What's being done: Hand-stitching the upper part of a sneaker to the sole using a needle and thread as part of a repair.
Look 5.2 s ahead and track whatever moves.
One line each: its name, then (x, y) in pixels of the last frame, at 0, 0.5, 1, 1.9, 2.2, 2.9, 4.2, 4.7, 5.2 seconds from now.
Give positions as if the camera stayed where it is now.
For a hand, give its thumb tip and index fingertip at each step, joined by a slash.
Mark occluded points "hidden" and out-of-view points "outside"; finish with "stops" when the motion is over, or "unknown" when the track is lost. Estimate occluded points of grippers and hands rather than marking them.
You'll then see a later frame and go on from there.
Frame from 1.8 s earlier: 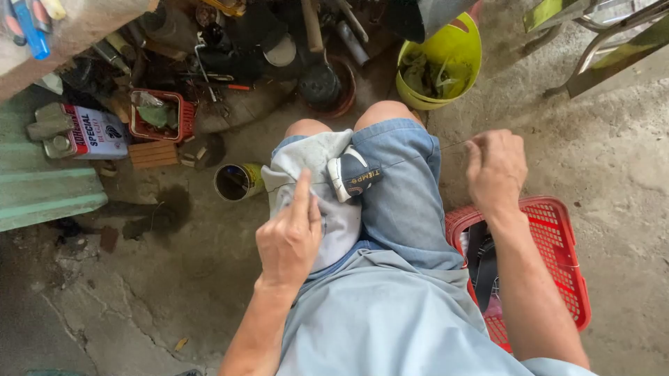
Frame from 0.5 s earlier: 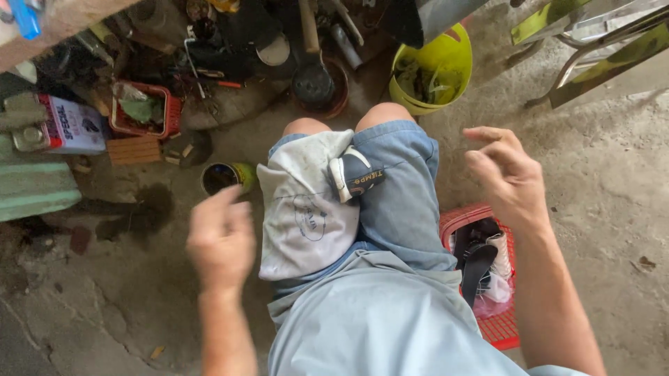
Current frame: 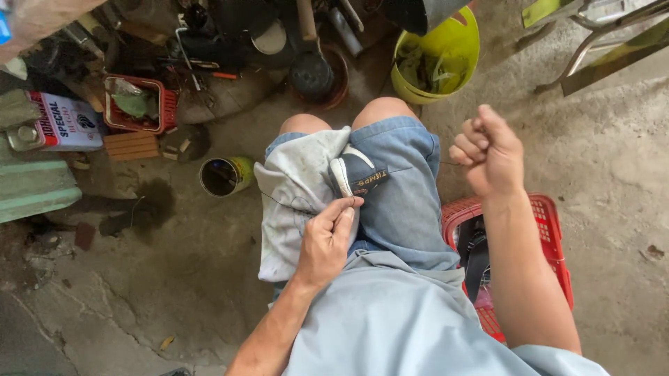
black Tiempo sneaker with white sole: (358, 174) (358, 174) (351, 178) (348, 162) (346, 163) (346, 169) (322, 191) stops
stitching awl with hooked needle: (346, 210) (340, 203) (307, 220) (303, 195) (308, 183) (303, 187) (268, 202) (270, 202) (265, 204)
dark sewing thread: (287, 205) (295, 201) (278, 206) (293, 181) (293, 181) (293, 181) hidden (372, 181) (383, 209)
left hand: (347, 212)/(361, 204) (344, 210)/(359, 204) (312, 216)/(324, 211) (308, 210)/(314, 191) (299, 202)/(310, 188) (298, 197)/(315, 179) (262, 212)/(267, 204) (268, 212)/(271, 203) (259, 215)/(266, 206)
right hand: (485, 110)/(479, 128) (467, 122)/(465, 138) (353, 204)/(356, 182) (342, 180)/(339, 176) (341, 180)/(337, 177) (338, 186)/(335, 178) (384, 202)/(379, 209) (379, 184)/(376, 177) (417, 219)/(410, 222)

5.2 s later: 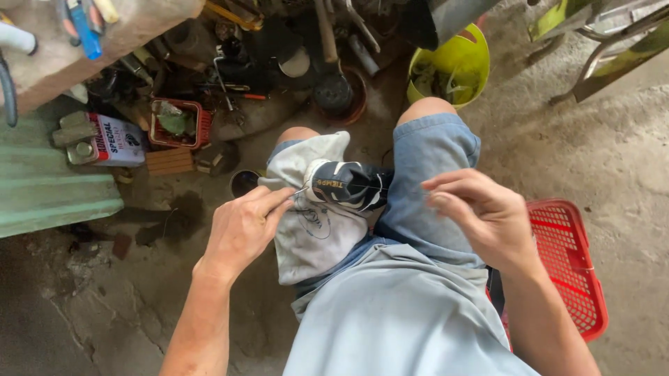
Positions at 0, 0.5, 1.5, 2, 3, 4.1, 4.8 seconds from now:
black Tiempo sneaker with white sole: (347, 185) (338, 184) (345, 175) (355, 172) (352, 171) (367, 169) (364, 169)
stitching awl with hooked needle: (294, 193) (297, 193) (308, 179) (292, 184) (285, 192) (319, 178) (292, 213)
dark sewing thread: (402, 186) (359, 182) (316, 189) hidden hidden (333, 178) (325, 200)
left hand: (289, 202)/(294, 195) (294, 201)/(298, 194) (304, 185)/(308, 181) (329, 179)/(320, 179) (329, 176)/(316, 175) (357, 186)/(318, 134) (325, 210)/(314, 205)
right hand: (435, 197)/(428, 201) (360, 188)/(350, 179) (344, 184)/(345, 188) (374, 179)/(360, 157) (362, 174)/(354, 173) (402, 185)/(396, 179) (354, 185)/(360, 147)

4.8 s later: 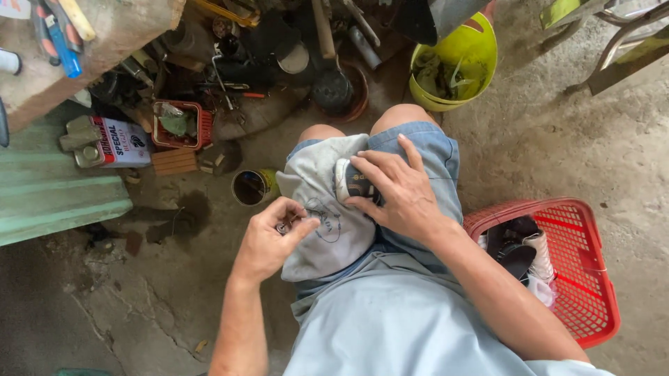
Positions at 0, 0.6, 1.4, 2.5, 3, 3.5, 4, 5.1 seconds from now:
black Tiempo sneaker with white sole: (355, 182) (356, 184) (353, 184) (376, 183) (355, 190) (359, 189) (353, 179) (368, 181)
stitching awl with hooked needle: (284, 226) (313, 216) (220, 318) (338, 244) (331, 260) (318, 226) (306, 220) (269, 227)
dark sewing thread: (319, 211) (329, 197) (271, 244) (323, 195) (320, 211) (325, 198) (318, 189) (314, 185)
left hand: (318, 222)/(307, 216) (331, 207)/(324, 194) (247, 285)/(244, 318) (346, 223)/(349, 208) (331, 240)/(337, 240) (330, 210)/(309, 170) (318, 207)/(293, 167) (296, 208)/(268, 180)
right hand: (347, 196)/(353, 158) (346, 199)/(353, 157) (331, 197)/(348, 162) (506, 163)/(524, 147) (341, 208)/(346, 171) (345, 206)/(351, 163) (340, 197)/(348, 153) (402, 187)/(395, 183)

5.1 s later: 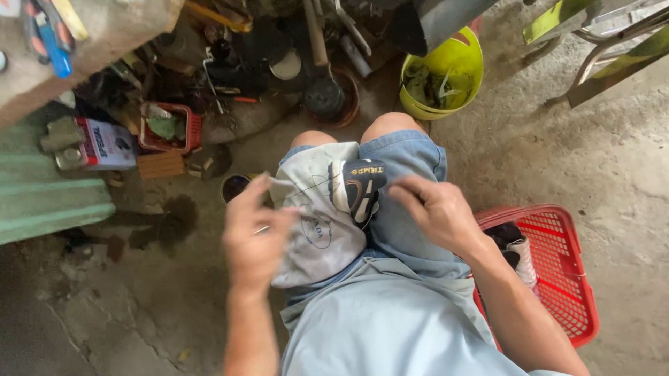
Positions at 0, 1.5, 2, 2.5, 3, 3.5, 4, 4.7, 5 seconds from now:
black Tiempo sneaker with white sole: (356, 188) (356, 188) (356, 188) (345, 184) (349, 174) stops
stitching awl with hooked needle: (261, 229) (343, 208) (319, 209) (277, 204) (267, 219) (310, 187) (311, 185) (304, 187) (309, 180)
dark sewing thread: (306, 188) (299, 201) (296, 185) (305, 170) stops
left hand: (288, 210)/(261, 181) (362, 189)/(342, 220) (343, 195)/(322, 218) (292, 198)/(271, 184) (279, 227)/(277, 199) (291, 212)/(310, 185) (293, 212)/(310, 185) (296, 200)/(320, 176) (294, 193)/(322, 166)
right hand: (394, 191)/(387, 187) (456, 152)/(458, 175) (382, 208)/(387, 171) (335, 191)/(344, 186) (327, 187)/(337, 185) (329, 184)/(336, 184) (330, 183)/(337, 187) (331, 185)/(331, 178) (331, 180)/(331, 175)

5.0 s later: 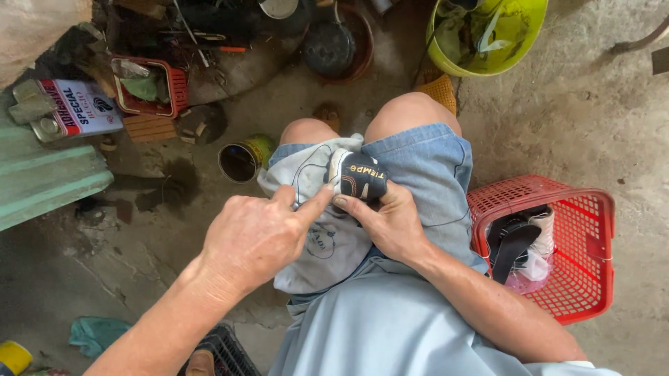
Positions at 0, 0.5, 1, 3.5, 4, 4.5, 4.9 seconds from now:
black Tiempo sneaker with white sole: (358, 176) (361, 174) (329, 231) (315, 182) (316, 183) (334, 189) (340, 187)
stitching awl with hooked needle: (313, 203) (319, 199) (266, 231) hidden hidden hidden (281, 169)
left hand: (296, 219)/(328, 185) (313, 203)/(344, 175) (246, 242)/(270, 231) unknown
right hand: (339, 198)/(339, 190) (345, 194)/(344, 187) (425, 217)/(413, 207) (331, 189)/(323, 199) (326, 205)/(323, 201) (356, 196)/(345, 180) (349, 180)/(340, 172)

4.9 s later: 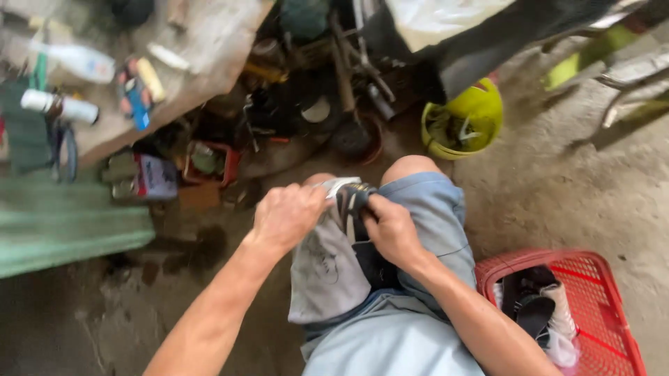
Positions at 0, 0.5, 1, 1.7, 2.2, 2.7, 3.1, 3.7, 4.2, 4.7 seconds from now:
black Tiempo sneaker with white sole: (358, 214) (355, 227) (365, 218) (362, 222) (362, 220) (361, 218) (371, 219) (371, 219) (364, 219) (369, 223)
stitching awl with hooked needle: (314, 196) (267, 208) (315, 204) (321, 198) (317, 198) (261, 230) (273, 235) (326, 212) (319, 216) (331, 216)
dark sewing thread: hidden (309, 208) (326, 193) (328, 188) (325, 184) (305, 200) (319, 198) (330, 188) (323, 188) (333, 185)
left hand: (328, 204)/(314, 203) (302, 216)/(259, 215) (356, 216)/(327, 153) (348, 190)/(343, 172) (334, 191)/(323, 212) (279, 215)/(278, 249) (302, 209)/(296, 225) (354, 205)/(330, 216) (333, 202)/(329, 193) (344, 196)/(343, 192)
right hand: (365, 213)/(358, 207) (362, 209)/(353, 205) (419, 218)/(408, 213) (354, 203)/(362, 166) (332, 210)/(334, 175) (365, 198)/(381, 162) (402, 204)/(399, 199) (487, 221)/(482, 209) (367, 191)/(364, 180) (350, 185)/(354, 186)

